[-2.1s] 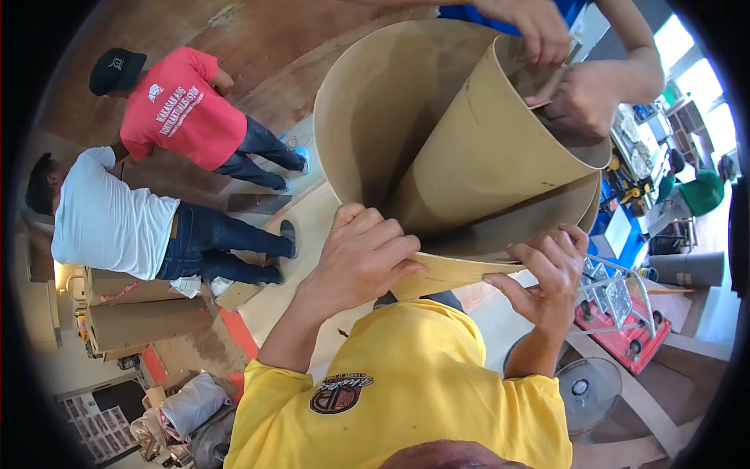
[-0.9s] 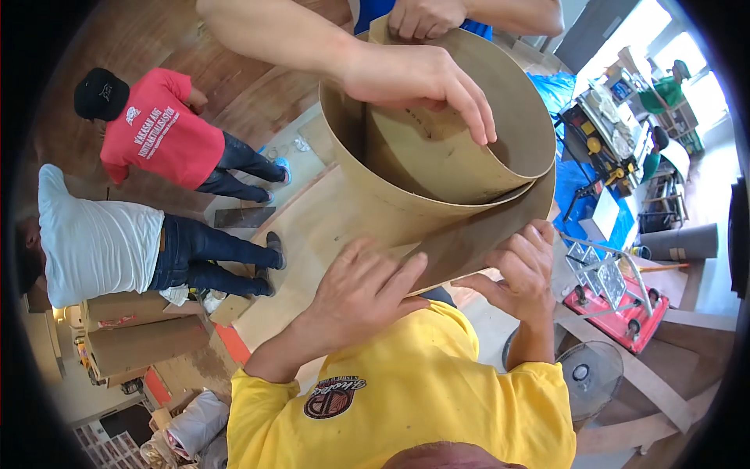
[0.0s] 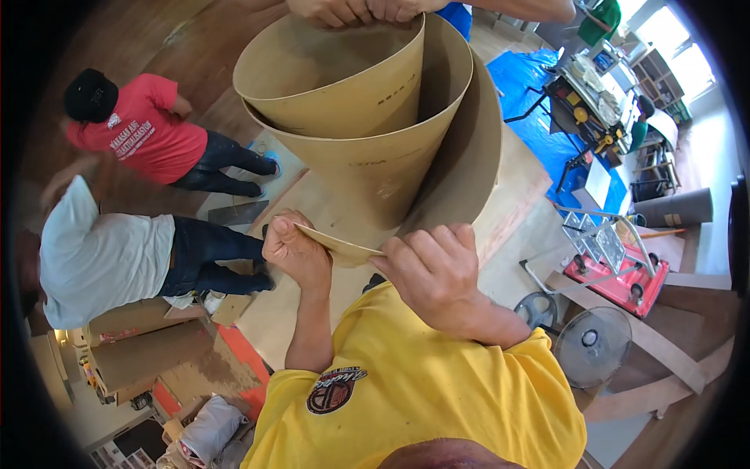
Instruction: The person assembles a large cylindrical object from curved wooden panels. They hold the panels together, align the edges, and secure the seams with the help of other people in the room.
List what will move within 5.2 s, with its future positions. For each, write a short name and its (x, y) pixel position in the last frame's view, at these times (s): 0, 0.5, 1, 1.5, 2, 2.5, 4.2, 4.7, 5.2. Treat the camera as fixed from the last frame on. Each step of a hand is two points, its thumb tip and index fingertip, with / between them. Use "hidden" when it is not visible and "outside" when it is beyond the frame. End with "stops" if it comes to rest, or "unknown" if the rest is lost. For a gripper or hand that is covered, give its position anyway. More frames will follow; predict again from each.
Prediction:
rolled tan laminate sheet: (375, 135) (354, 141) (341, 149) (374, 139) (394, 147) (410, 149) (374, 147) (408, 136) (428, 145)
left hand: (277, 217)/(304, 234) (244, 230)/(279, 244) (227, 189)/(260, 208) (255, 173)/(281, 195) (259, 166)/(292, 187) (265, 128)/(293, 153) (263, 105)/(284, 123) (279, 78)/(296, 96) (397, 49)/(386, 65)
right hand: (382, 262)/(398, 251) (440, 184)/(464, 158) (423, 224)/(468, 210) (432, 217)/(477, 209) (447, 238)/(489, 227) (433, 253)/(457, 246) (386, 254)/(370, 244) (427, 224)/(468, 207) (412, 258)/(449, 255)

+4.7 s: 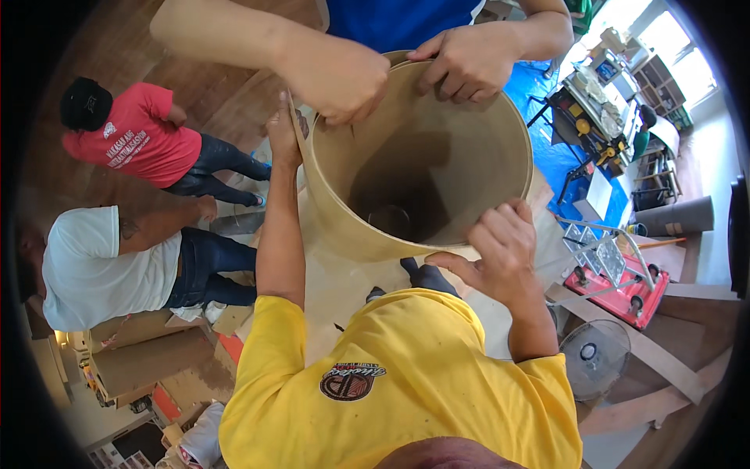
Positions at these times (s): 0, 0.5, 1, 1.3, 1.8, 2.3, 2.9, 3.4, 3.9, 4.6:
rolled tan laminate sheet: (412, 164) (434, 177) (439, 138) (453, 130) (447, 109) (452, 89) (438, 104) (468, 89) (462, 97) (454, 92)
left hand: (280, 96)/(298, 114) (402, 69)/(391, 85) (404, 132)/(389, 125) (408, 108)/(395, 100) (387, 122)/(373, 118) (396, 117)/(387, 114) (391, 107)/(410, 107) (401, 102)/(405, 108) (400, 110)/(406, 117) (400, 122)/(428, 123)
right hand: (430, 261)/(472, 245) (415, 298)/(451, 296) (412, 259)/(437, 233) (455, 207)/(471, 191) (532, 136)/(537, 112) (542, 123)/(537, 121) (490, 183)/(501, 157) (538, 148)/(537, 121) (522, 166)/(550, 138) (536, 143)/(550, 116)

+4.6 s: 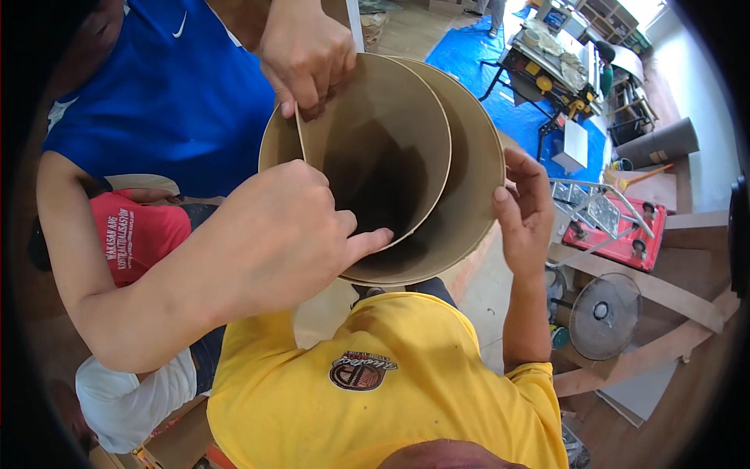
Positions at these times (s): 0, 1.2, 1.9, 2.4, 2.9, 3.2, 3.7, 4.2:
rolled tan laminate sheet: (384, 170) (343, 189) (391, 175) (428, 158) (386, 199) (404, 178) (374, 186) (358, 222)
left hand: (329, 249)/(361, 231) (268, 170)/(265, 165) (329, 141)/(321, 130) (327, 188)/(320, 181) (262, 199)/(259, 190) (303, 235)/(302, 229) (315, 256)/(292, 263) (323, 297)/(310, 293)
right hand: (497, 190)/(510, 147) (473, 164)/(465, 124) (507, 113)/(471, 89) (500, 100)/(463, 77) (489, 71)/(450, 51) (494, 81)/(456, 62) (484, 104)/(440, 84) (430, 116)/(404, 112)

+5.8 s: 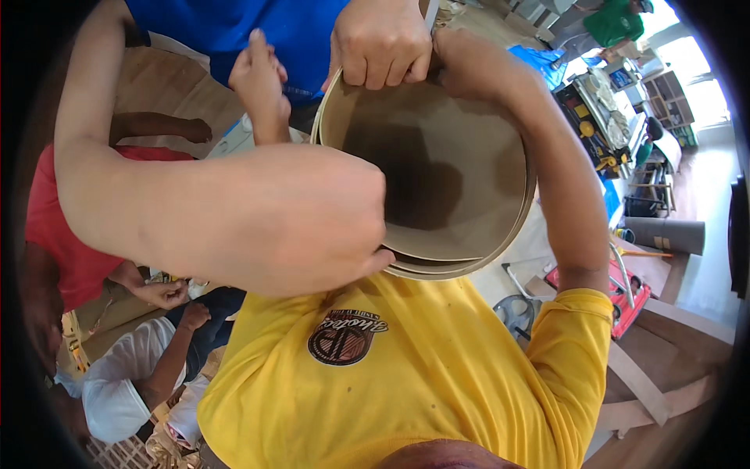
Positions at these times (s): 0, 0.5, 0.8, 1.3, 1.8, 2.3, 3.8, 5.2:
rolled tan laminate sheet: (424, 170) (435, 159) (459, 163) (439, 192) (403, 118) (415, 92) (441, 74) (403, 83)
left hand: (394, 178)/(403, 168) (319, 153)/(315, 129) (397, 121)/(378, 84) (357, 142)/(341, 111) (347, 57)/(323, 44) (380, 12)/(375, 16) (409, 8)/(401, 11) (401, 11)/outside
right hand: (433, 73)/(430, 61) (441, 62)/(433, 42) (459, 68)/(445, 53) (460, 84)/(454, 66) (481, 63)/(476, 42) (470, 24)/(465, 18) (513, 48)/(511, 30) (431, 12)/(427, 4)

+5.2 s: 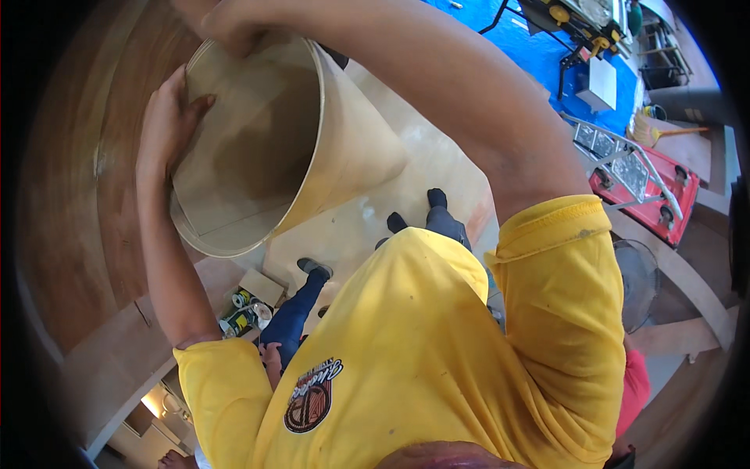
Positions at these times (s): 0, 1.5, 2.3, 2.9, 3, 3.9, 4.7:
rolled tan laminate sheet: (270, 147) (280, 121) (283, 120) (280, 118) (278, 119) (323, 104) (357, 71)
left hand: (208, 94)/(203, 69) (218, 93)/(199, 77) (222, 87)/(206, 75) (223, 84)/(207, 72) (219, 85)/(205, 73) (221, 50)/(232, 42) (245, 15)/(242, 7)
right hand: (247, 49)/(242, 39) (260, 51)/(257, 36) (264, 46)/(264, 32) (262, 40)/(261, 31) (260, 41)/(260, 31) (278, 11)/outside outside

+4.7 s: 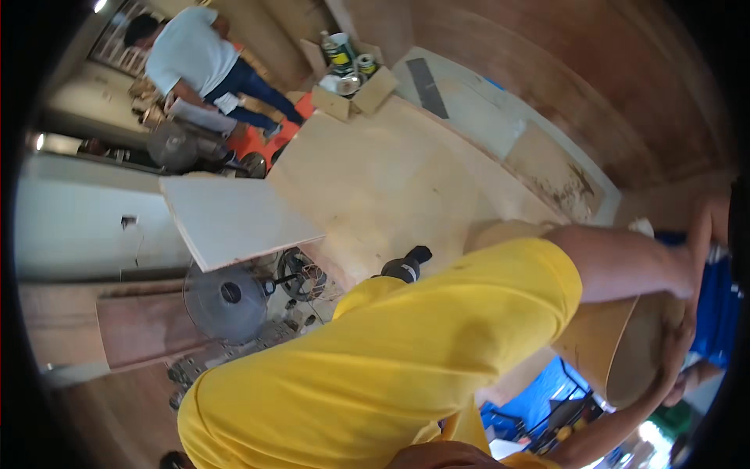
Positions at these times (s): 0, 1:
left hand: (675, 297)/(680, 291) (683, 306)/(682, 307)

